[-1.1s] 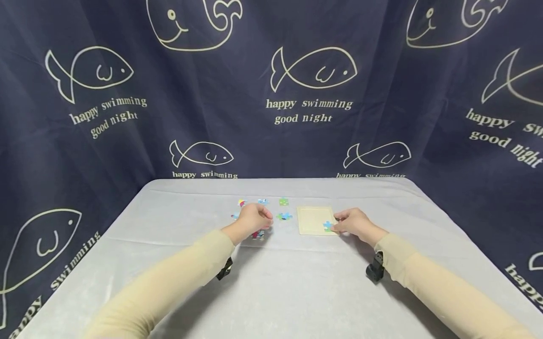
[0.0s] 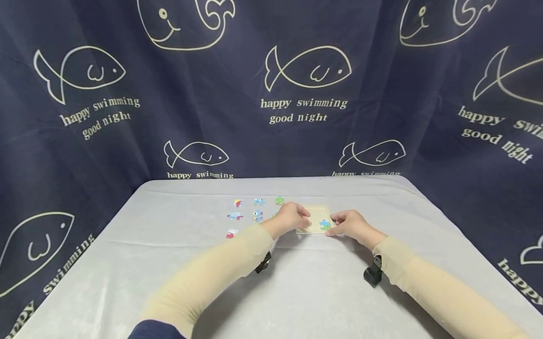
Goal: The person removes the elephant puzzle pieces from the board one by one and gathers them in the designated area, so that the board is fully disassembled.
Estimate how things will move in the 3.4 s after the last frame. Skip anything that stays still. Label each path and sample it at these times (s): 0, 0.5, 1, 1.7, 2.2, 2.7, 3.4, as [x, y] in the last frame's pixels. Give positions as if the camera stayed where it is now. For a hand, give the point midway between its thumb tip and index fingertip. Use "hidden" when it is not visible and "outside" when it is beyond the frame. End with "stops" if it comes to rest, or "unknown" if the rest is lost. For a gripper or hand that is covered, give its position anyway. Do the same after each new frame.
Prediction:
blue and green puzzle piece: [325, 225] [325, 225] [326, 225] [327, 224] [328, 222] [321, 220] [290, 223]
left hand: [316, 221] [325, 224] [327, 227] [329, 225] [331, 222] [324, 217] [294, 219]

